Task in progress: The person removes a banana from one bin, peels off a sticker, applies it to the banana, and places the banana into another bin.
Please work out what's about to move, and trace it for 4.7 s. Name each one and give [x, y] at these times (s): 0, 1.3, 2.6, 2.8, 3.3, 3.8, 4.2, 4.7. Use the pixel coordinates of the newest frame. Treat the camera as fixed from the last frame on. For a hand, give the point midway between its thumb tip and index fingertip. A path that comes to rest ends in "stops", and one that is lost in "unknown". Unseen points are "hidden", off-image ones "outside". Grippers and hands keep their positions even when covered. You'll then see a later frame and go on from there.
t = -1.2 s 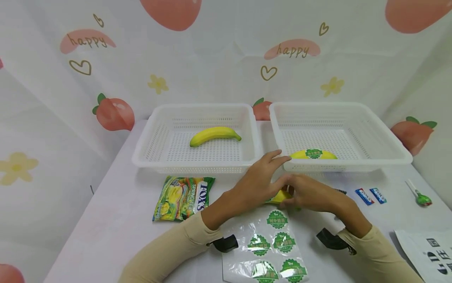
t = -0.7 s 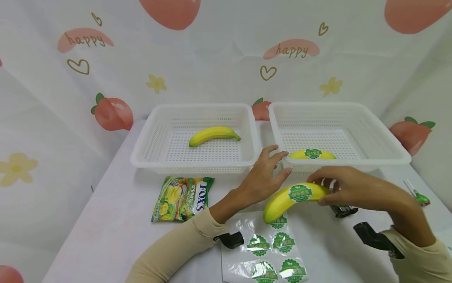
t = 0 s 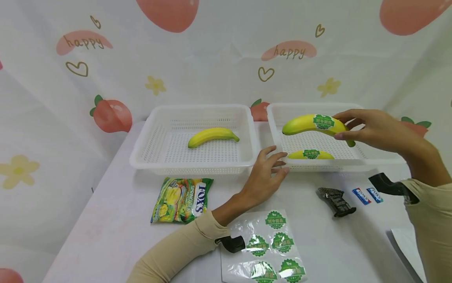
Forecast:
yellow banana: [318, 123] [305, 143] stops
left hand: [287, 162] [290, 163] [290, 168] [286, 179] [231, 173] [210, 166] stops
right hand: [333, 129] [320, 144] [317, 160] [317, 160] [316, 160] [315, 160] [290, 150] [236, 135]

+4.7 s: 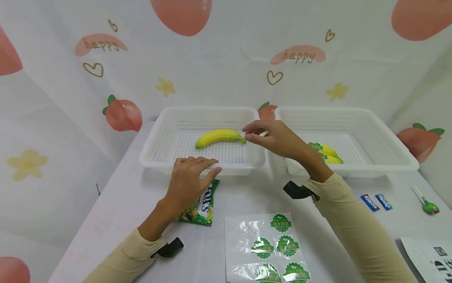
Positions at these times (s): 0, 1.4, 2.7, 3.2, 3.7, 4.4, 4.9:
yellow banana: [220, 136] [218, 138] [218, 121] [244, 138] [263, 185] [260, 188] [258, 186]
left hand: [216, 167] [216, 167] [216, 168] [216, 168] [216, 167] [216, 167] [227, 175]
right hand: [243, 136] [224, 133] [233, 127] [266, 145] [280, 189] [275, 190] [274, 189]

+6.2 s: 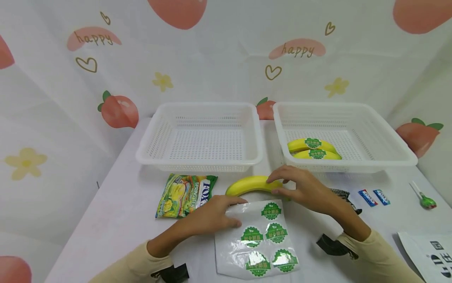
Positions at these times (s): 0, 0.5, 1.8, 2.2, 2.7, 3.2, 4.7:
white sheet of green stickers: [255, 238] [252, 227] [257, 242] [262, 247] stops
round green sticker: [271, 211] [270, 198] [267, 200] [259, 202] [253, 199] [258, 188] [260, 191]
left hand: [244, 215] [241, 205] [247, 220] [255, 214] [245, 202] [253, 188] [258, 193]
right hand: [268, 189] [267, 201] [272, 201] [265, 203] [261, 197] [266, 190] [259, 196]

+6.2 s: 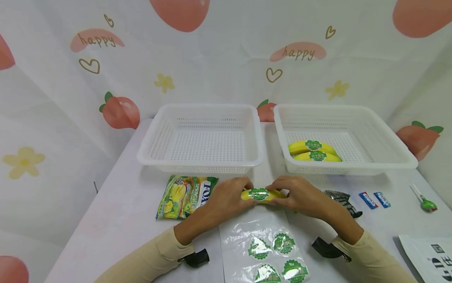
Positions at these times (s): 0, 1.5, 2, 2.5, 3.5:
yellow banana: [259, 195] [262, 200] [287, 203] [332, 152] [310, 131]
round green sticker: [258, 194] [262, 199] [286, 203] [335, 151] [310, 129]
left hand: [252, 197] [295, 160] stops
right hand: [267, 198] [277, 201] [306, 204] [355, 155] [329, 131]

